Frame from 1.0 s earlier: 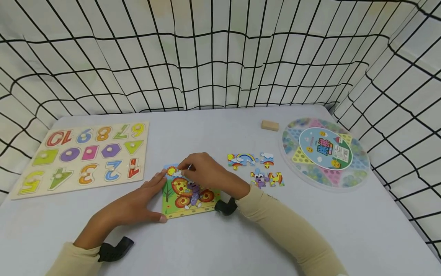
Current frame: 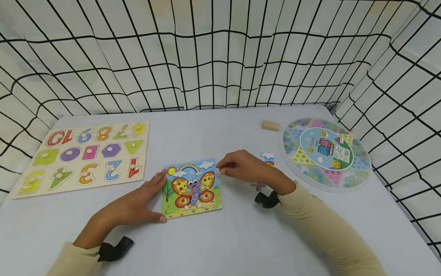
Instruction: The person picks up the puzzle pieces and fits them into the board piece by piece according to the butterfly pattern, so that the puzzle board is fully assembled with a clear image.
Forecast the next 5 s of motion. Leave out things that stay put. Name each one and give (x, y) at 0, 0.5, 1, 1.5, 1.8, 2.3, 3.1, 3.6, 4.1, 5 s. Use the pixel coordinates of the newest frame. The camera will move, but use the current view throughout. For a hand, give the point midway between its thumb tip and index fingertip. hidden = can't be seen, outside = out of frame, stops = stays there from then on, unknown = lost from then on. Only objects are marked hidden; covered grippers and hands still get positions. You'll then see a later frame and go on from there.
purple butterfly face puzzle piece: (259, 186) (259, 186) (259, 186) (259, 186) (259, 186) (257, 179) (255, 180) (252, 181) (241, 178) (223, 172)
right hand: (212, 170) (221, 172) (236, 168) (247, 170) (249, 171) (243, 176) (243, 174) (242, 175) (232, 172) (215, 164)

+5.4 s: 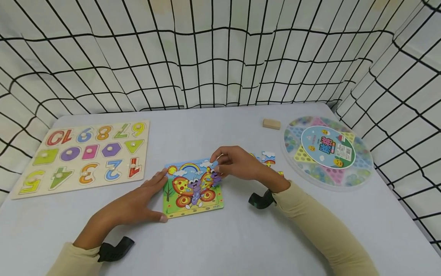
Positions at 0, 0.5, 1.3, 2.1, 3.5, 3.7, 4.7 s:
purple butterfly face puzzle piece: (215, 176) (201, 182) (192, 184) stops
right hand: (206, 166) (192, 173) (178, 180) (181, 181) (201, 168) (213, 165) (249, 170)

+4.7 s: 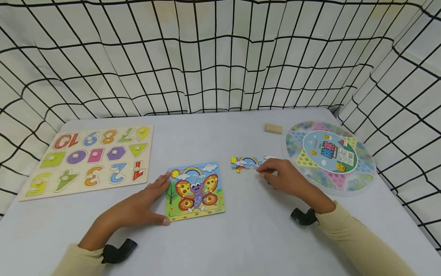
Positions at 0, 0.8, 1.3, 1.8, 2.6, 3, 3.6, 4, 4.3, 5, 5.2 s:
yellow butterfly wing puzzle piece: (278, 181) (278, 181) (276, 182) (277, 182) (272, 181) (256, 181) (236, 179) (223, 178) (211, 184) (207, 186) (207, 186)
right hand: (251, 173) (266, 176) (269, 178) (268, 180) (264, 180) (248, 179) (228, 176) (214, 174) (206, 178) (196, 183) (195, 183)

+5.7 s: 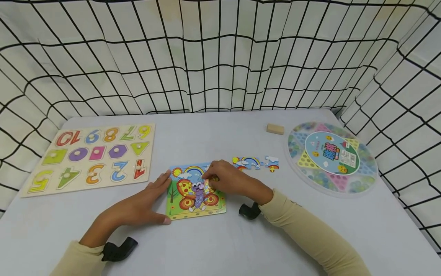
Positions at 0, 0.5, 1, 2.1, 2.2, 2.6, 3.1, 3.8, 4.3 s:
sun puzzle piece: (238, 162) (238, 162) (238, 162) (238, 162) (238, 162) (232, 162) (206, 164) (177, 171) (177, 171)
right hand: (197, 181) (198, 177) (222, 162) (228, 160) (228, 159) (221, 158) (196, 162) (170, 167) (170, 167)

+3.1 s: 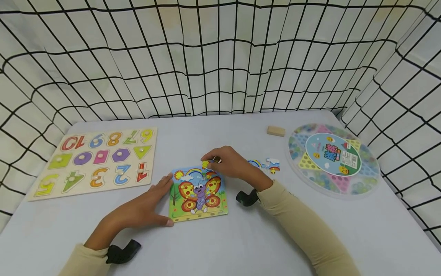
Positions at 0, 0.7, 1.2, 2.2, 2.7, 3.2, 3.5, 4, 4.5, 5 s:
sun puzzle piece: (207, 166) (179, 173) (178, 174) (178, 176) (178, 176) (177, 176) (177, 177) (181, 174) stops
right hand: (197, 164) (171, 170) (171, 169) (171, 173) (171, 175) (172, 175) (173, 176) (179, 165) (211, 158) (234, 159)

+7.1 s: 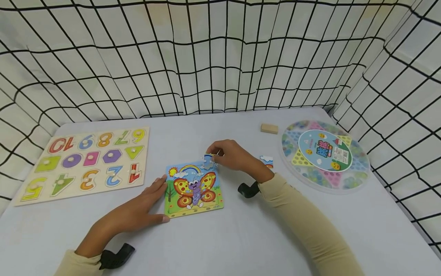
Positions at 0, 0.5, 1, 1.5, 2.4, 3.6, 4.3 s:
rainbow puzzle piece: (209, 161) (200, 165) (188, 170) stops
right hand: (202, 156) (193, 159) (183, 166) (182, 169) (183, 171) (190, 163) (217, 157)

